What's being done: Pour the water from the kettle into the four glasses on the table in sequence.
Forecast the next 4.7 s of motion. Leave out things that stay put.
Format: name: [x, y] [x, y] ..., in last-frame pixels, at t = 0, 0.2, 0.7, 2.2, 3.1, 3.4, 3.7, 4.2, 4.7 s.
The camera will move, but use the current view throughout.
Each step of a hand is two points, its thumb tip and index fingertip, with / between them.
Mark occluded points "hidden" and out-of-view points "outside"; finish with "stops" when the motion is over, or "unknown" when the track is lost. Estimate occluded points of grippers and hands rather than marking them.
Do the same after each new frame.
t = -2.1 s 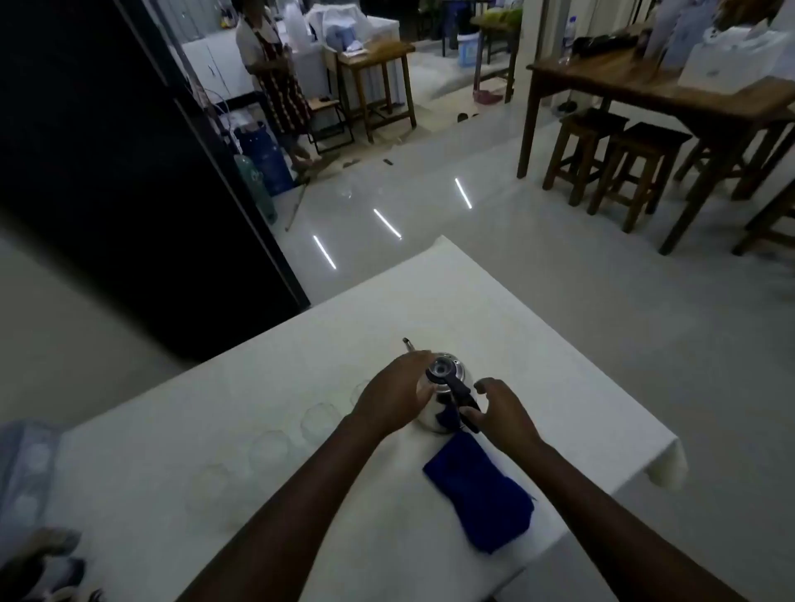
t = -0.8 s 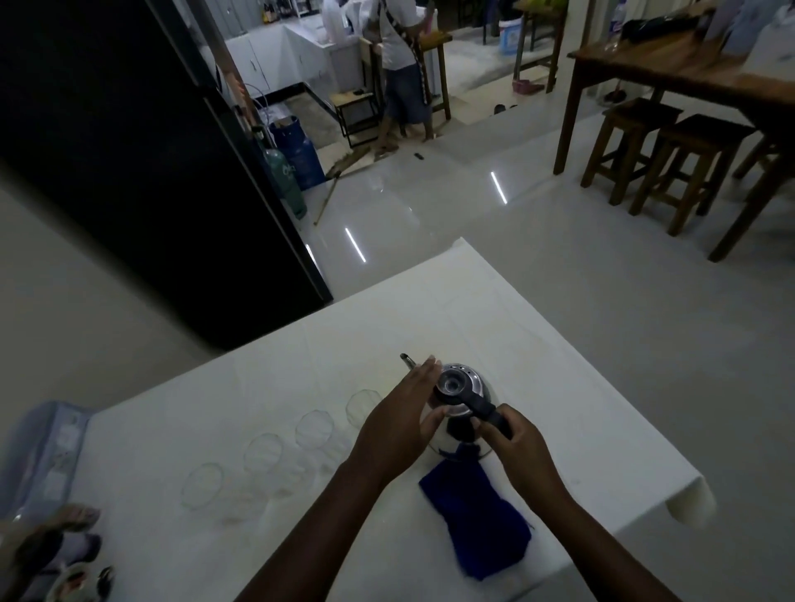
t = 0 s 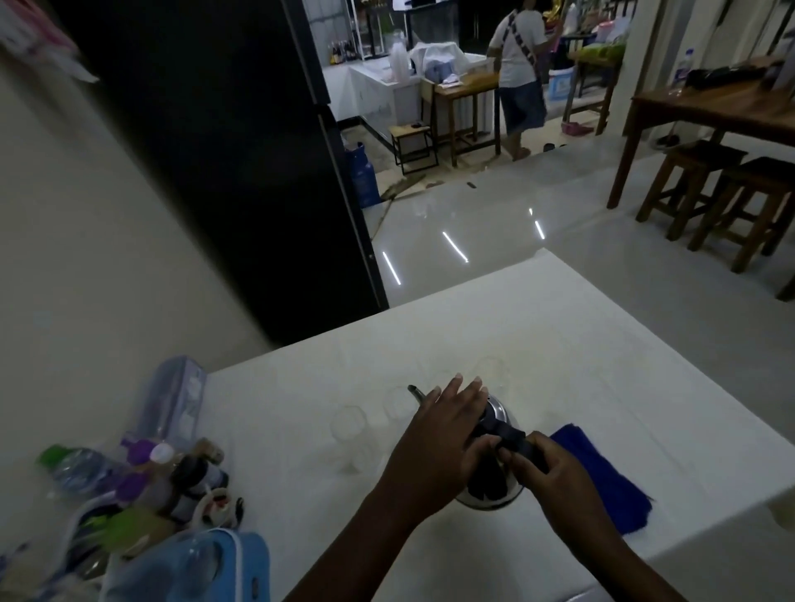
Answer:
steel kettle with black handle: [487, 457] [452, 471] [410, 479] stops
left hand: [496, 430]/[489, 384] [456, 445]/[453, 397] [409, 448]/[410, 407] [396, 440]/[393, 403] [392, 437]/[391, 401] stops
right hand: [500, 453]/[512, 466] [463, 466]/[472, 478] [422, 469]/[434, 486] [405, 456]/[418, 463] [403, 453]/[412, 461] stops

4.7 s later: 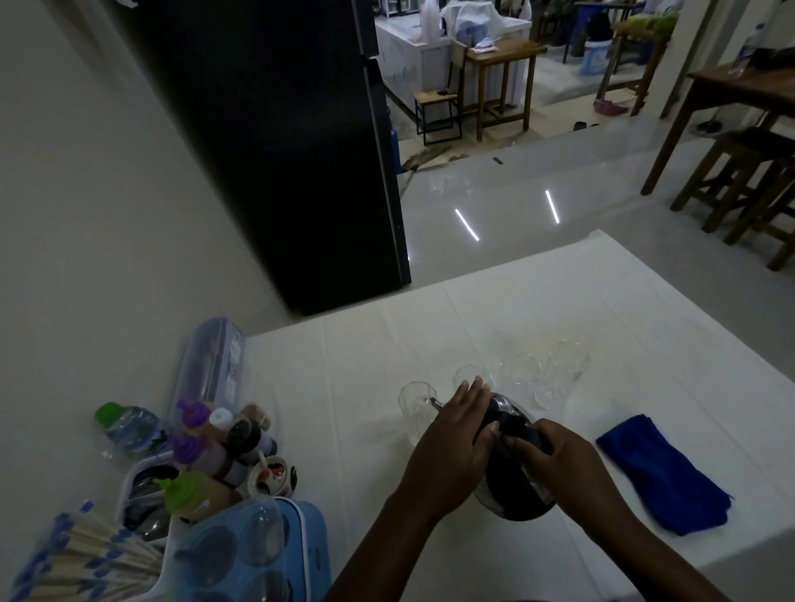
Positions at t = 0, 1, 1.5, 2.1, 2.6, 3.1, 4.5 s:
steel kettle with black handle: [509, 459] [507, 459] [507, 460] [510, 467] [560, 450] [578, 430] [580, 428]
left hand: [493, 419]/[487, 380] [488, 417]/[483, 380] [491, 417]/[483, 382] [507, 426]/[498, 385] [551, 408]/[541, 371] [565, 388]/[552, 354] [564, 384]/[544, 355]
right hand: [505, 437]/[516, 445] [500, 435]/[509, 435] [499, 437]/[511, 444] [513, 448]/[522, 462] [561, 432]/[568, 443] [574, 408]/[581, 416] [572, 404]/[576, 402]

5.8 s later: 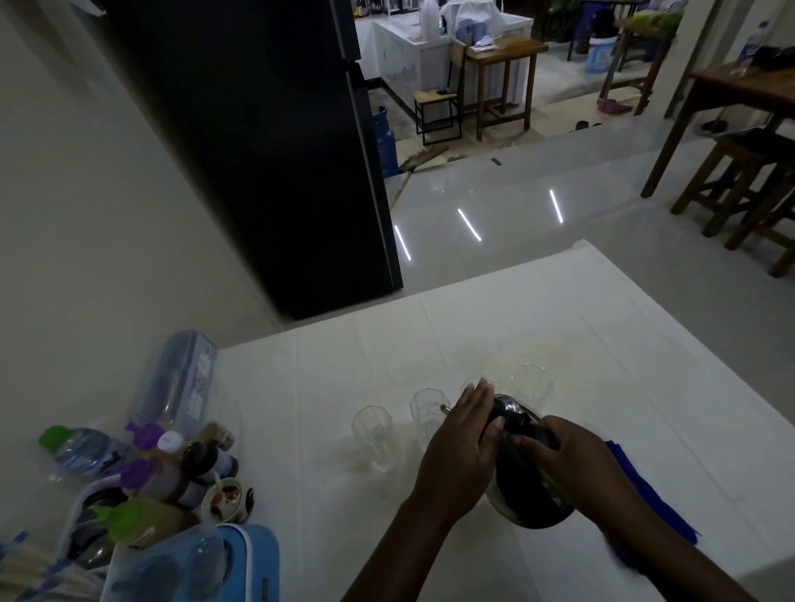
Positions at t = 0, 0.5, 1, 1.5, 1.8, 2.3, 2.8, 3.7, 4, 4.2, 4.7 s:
steel kettle with black handle: [523, 463] [525, 462] [526, 461] [526, 460] [525, 460] [523, 471] [559, 475] [586, 460] [585, 459] stops
left hand: [500, 416]/[491, 381] [501, 416]/[491, 380] [502, 415]/[489, 378] [501, 415]/[489, 378] [500, 415]/[490, 378] [513, 429]/[501, 389] [558, 428]/[544, 390] [561, 407]/[554, 377] [557, 408]/[552, 377] stops
right hand: [514, 436]/[519, 434] [513, 433]/[519, 430] [514, 430]/[518, 422] [513, 429]/[519, 420] [514, 431]/[517, 425] [522, 452]/[534, 466] [563, 460]/[571, 474] [580, 433]/[590, 440] [576, 430]/[588, 433] [576, 428]/[581, 430] [574, 424]/[584, 427]

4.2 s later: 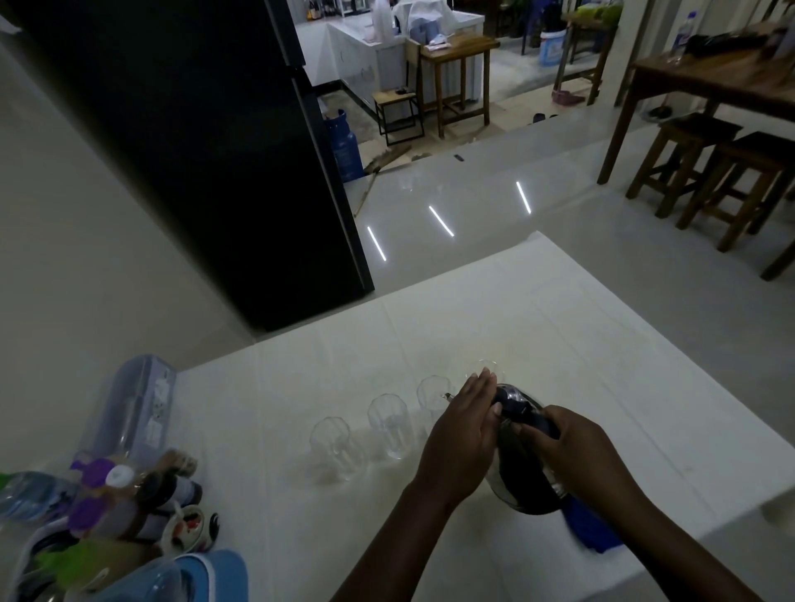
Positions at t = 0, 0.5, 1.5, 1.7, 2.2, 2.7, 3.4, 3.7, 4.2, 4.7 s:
steel kettle with black handle: [524, 451] [523, 448] [523, 444] [523, 444] [523, 442] [523, 440] [522, 440] [519, 444] [552, 435] [591, 405]
left hand: [496, 403]/[492, 372] [497, 402]/[491, 370] [495, 398]/[489, 368] [494, 398]/[489, 367] [494, 396]/[489, 365] [494, 394]/[489, 363] [493, 393]/[488, 363] [500, 399]/[493, 367] [539, 392]/[527, 361] [567, 364]/[547, 340]
right hand: [516, 422]/[522, 424] [514, 419]/[523, 421] [512, 416]/[522, 416] [512, 416]/[518, 415] [510, 414]/[521, 417] [508, 413]/[522, 416] [509, 413]/[516, 414] [518, 424]/[528, 432] [556, 422]/[567, 437] [583, 387]/[592, 395]

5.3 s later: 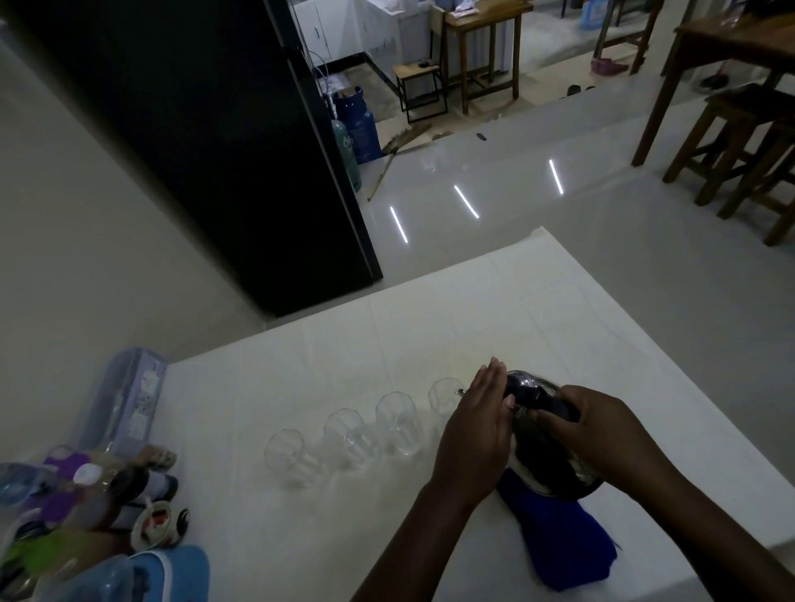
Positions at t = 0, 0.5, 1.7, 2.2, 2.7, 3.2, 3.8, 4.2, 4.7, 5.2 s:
steel kettle with black handle: [547, 434] [550, 436] [556, 438] [555, 438] [555, 436] [553, 434] [553, 434] [550, 436] [553, 439] [555, 410]
left hand: [511, 396]/[501, 362] [513, 398]/[502, 362] [516, 400]/[505, 364] [516, 402]/[505, 364] [512, 401]/[503, 363] [509, 398]/[496, 360] [507, 399]/[495, 360] [508, 401]/[495, 363] [535, 401]/[523, 362] [550, 400]/[536, 364]
right hand: [531, 409]/[541, 407] [535, 408]/[537, 401] [539, 411]/[549, 415] [536, 409]/[547, 413] [535, 410]/[544, 411] [530, 405]/[539, 405] [527, 406]/[538, 405] [528, 409]/[536, 410] [555, 420]/[560, 425] [574, 407]/[584, 417]

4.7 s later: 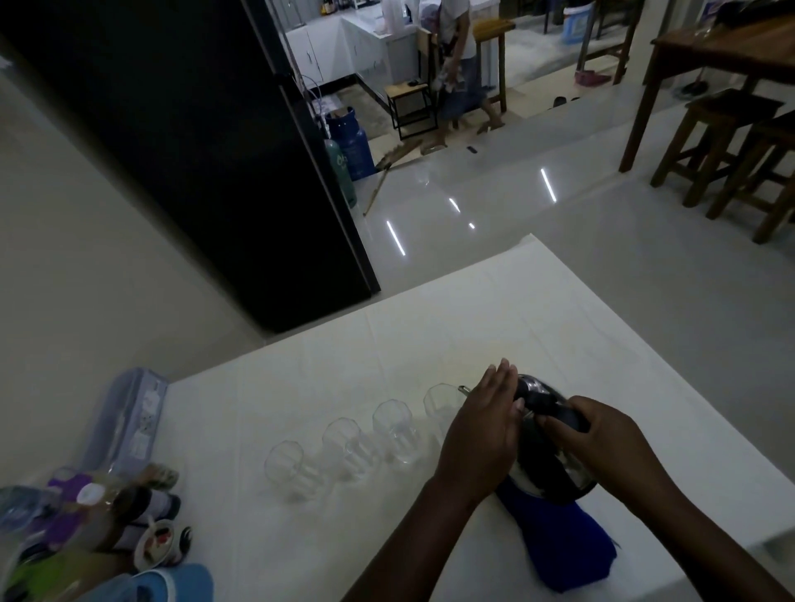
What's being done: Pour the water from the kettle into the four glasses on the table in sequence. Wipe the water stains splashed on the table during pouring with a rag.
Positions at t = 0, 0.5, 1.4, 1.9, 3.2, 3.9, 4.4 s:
steel kettle with black handle: [545, 438] [548, 411] [531, 390] stops
dark blue rag: [559, 532] [559, 532] [559, 532] [543, 517] [458, 512] [465, 547] [480, 543]
left hand: [521, 400]/[511, 364] [539, 399]/[524, 365] [534, 424]/[513, 399] [495, 489]/[485, 470] [358, 566]/[362, 542] [359, 560]/[359, 533] [370, 557]/[370, 530]
right hand: [543, 418]/[548, 422] [563, 405]/[572, 414] [561, 427]/[572, 413] [526, 525]/[523, 487] [441, 525]/[426, 488] [448, 557]/[429, 540] [465, 556]/[444, 534]

